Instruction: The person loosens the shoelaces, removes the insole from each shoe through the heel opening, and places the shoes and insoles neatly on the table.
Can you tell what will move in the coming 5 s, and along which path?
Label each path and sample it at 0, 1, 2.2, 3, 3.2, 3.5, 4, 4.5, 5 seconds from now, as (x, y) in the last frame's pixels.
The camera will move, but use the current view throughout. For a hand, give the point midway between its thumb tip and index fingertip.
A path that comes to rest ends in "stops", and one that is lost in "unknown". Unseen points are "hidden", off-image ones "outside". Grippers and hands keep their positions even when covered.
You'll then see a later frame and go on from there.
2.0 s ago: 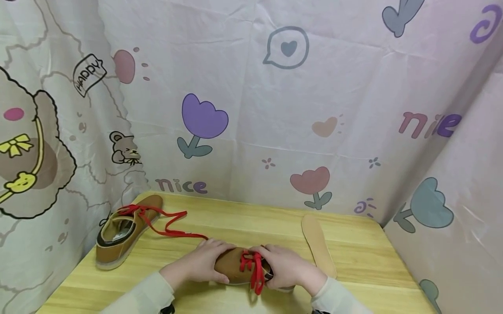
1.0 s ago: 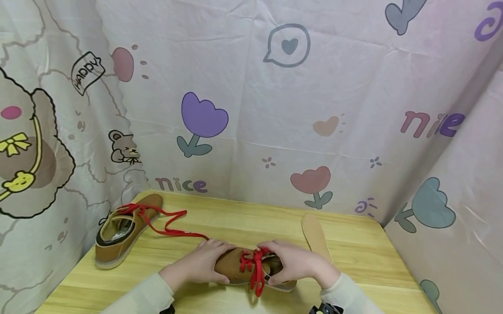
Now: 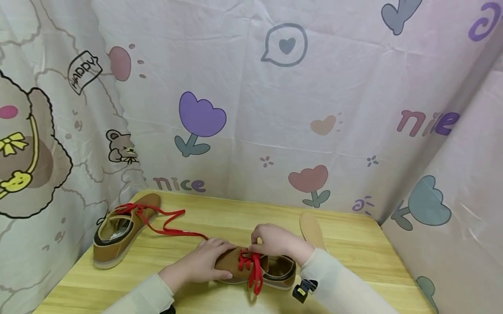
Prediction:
red shoelace: (255, 265) (258, 256) (256, 257) (255, 251) (254, 253) (254, 254) (252, 258) (252, 261) (249, 256)
right hand: (248, 252) (258, 227) (257, 244) (253, 223) (247, 217) (247, 234) (246, 265) (250, 272) (249, 261)

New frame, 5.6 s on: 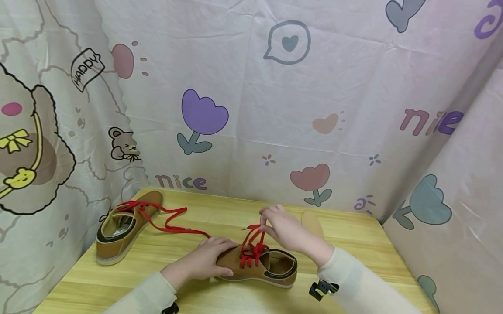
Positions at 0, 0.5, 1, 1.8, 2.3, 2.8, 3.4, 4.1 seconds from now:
red shoelace: (255, 246) (262, 241) (264, 239) (256, 247) (255, 247) (258, 242) (263, 234) (257, 242)
right hand: (257, 230) (274, 201) (285, 187) (254, 240) (259, 250) (266, 221) (277, 186) (265, 192)

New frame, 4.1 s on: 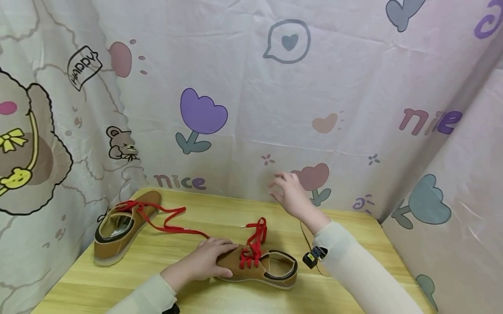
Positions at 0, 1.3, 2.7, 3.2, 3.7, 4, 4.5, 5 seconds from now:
right hand: (264, 192) (251, 258) (260, 238) (255, 250) (261, 240) (257, 235) (261, 234) (252, 247)

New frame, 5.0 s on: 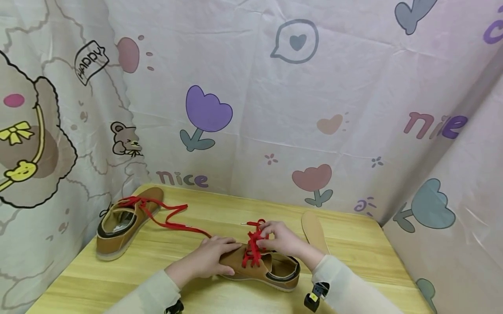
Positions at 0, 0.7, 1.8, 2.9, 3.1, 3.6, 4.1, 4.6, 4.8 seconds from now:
red shoelace: (255, 244) (259, 239) (272, 228) (268, 244) (268, 244) (269, 243) (270, 242) (279, 230) (286, 227)
right hand: (254, 246) (260, 230) (294, 189) (286, 215) (284, 220) (283, 227) (286, 224) (300, 201) (310, 192)

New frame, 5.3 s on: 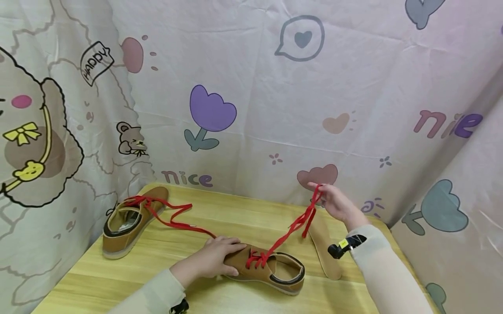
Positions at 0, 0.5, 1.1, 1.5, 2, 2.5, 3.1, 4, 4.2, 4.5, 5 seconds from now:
brown leather shoe: (259, 266) (259, 267) (258, 266) (258, 267) (258, 266) (258, 266) (259, 266) (260, 266) (261, 264) (265, 260) (267, 257)
red shoelace: (292, 227) (295, 226) (301, 234) (296, 238) (279, 243) stops
right hand: (315, 192) (328, 190) (338, 181) (311, 190) (292, 204) (290, 219) (286, 244) (286, 263) stops

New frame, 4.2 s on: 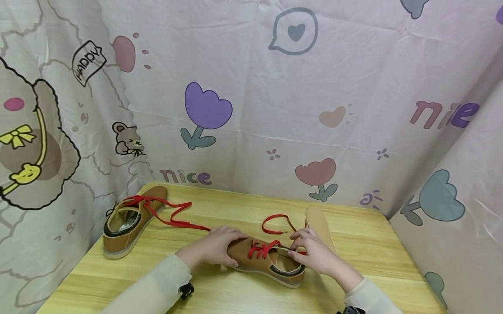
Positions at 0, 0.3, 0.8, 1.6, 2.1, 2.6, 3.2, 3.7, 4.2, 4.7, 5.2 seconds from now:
brown leather shoe: (261, 259) (265, 256) (266, 252) (265, 253) (264, 252) (264, 253) (261, 252) (257, 251) stops
left hand: (239, 253) (241, 247) (240, 237) (240, 228) (240, 230) (251, 244) (247, 240) (245, 236) (244, 237) (240, 243) (230, 248)
right hand: (285, 258) (287, 257) (287, 260) (278, 265) (278, 258) (275, 256) (269, 258) (264, 258) (265, 254) (265, 252) (276, 253)

